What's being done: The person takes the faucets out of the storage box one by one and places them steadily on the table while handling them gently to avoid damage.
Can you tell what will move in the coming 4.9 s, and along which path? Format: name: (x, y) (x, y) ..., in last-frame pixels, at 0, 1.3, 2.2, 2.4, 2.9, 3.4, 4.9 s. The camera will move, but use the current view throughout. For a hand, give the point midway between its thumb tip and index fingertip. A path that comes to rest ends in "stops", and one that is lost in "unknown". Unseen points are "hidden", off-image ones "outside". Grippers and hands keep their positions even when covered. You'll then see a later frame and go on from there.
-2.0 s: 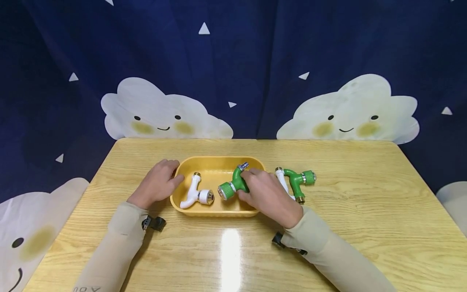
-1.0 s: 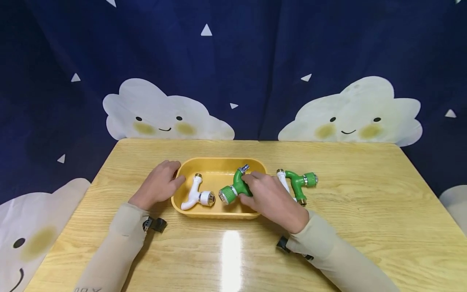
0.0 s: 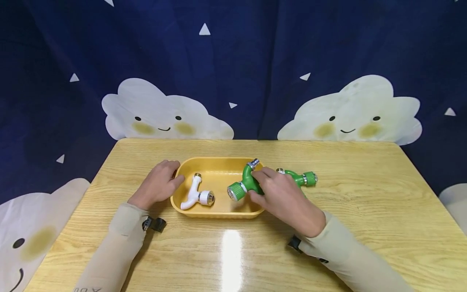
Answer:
green faucet: (246, 183) (261, 189) (273, 185) (275, 185) (281, 182) (284, 178) (291, 179)
right hand: (256, 182) (270, 188) (280, 184) (283, 184) (289, 182) (292, 179) (300, 184)

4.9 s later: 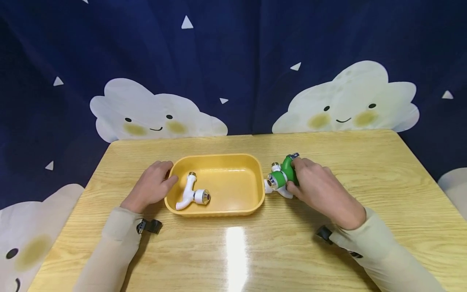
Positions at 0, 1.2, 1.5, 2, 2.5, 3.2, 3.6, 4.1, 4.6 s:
green faucet: (285, 174) (289, 171) (290, 170) (291, 175) (294, 176) (299, 177) (302, 176) (307, 171) (310, 170)
right hand: (294, 178) (299, 176) (299, 175) (300, 180) (302, 181) (306, 180) (310, 180) (315, 176) (318, 175)

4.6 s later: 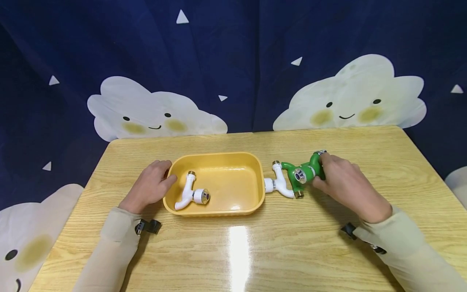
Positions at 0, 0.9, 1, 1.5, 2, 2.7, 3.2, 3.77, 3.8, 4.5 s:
green faucet: (312, 169) (314, 171) (315, 171) (316, 174) (317, 175) (318, 175) (318, 178) stops
right hand: (320, 174) (321, 177) (321, 177) (323, 177) (324, 178) (325, 180) (325, 182) stops

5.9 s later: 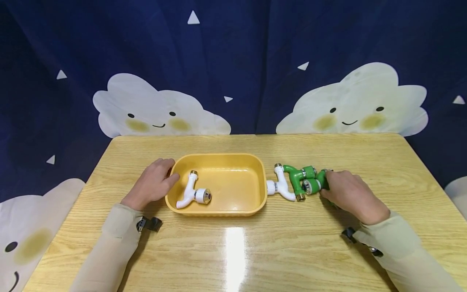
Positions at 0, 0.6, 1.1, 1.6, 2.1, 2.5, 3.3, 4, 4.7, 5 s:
right hand: (327, 191) (327, 192) (326, 190) (319, 183) (317, 182) (312, 180) (301, 183) (292, 186) (271, 178) (262, 178)

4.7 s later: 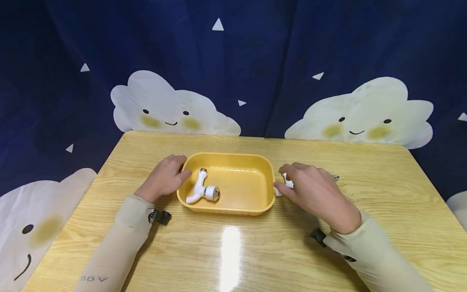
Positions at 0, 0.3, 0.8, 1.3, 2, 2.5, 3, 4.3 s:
right hand: (280, 179) (272, 179) (260, 182) (252, 185) (242, 187) (232, 191) (219, 193) (209, 199)

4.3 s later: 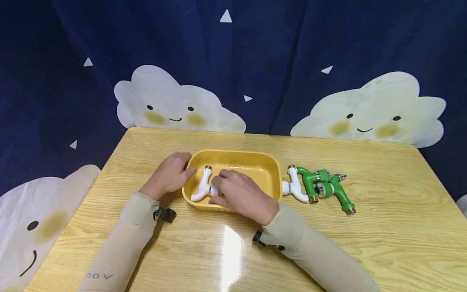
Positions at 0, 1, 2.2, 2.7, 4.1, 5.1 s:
white faucet: (205, 188) (206, 188) (219, 189) (222, 189) (223, 189) (230, 189)
right hand: (215, 197) (219, 194) (233, 192) (238, 192) (232, 194) (238, 191)

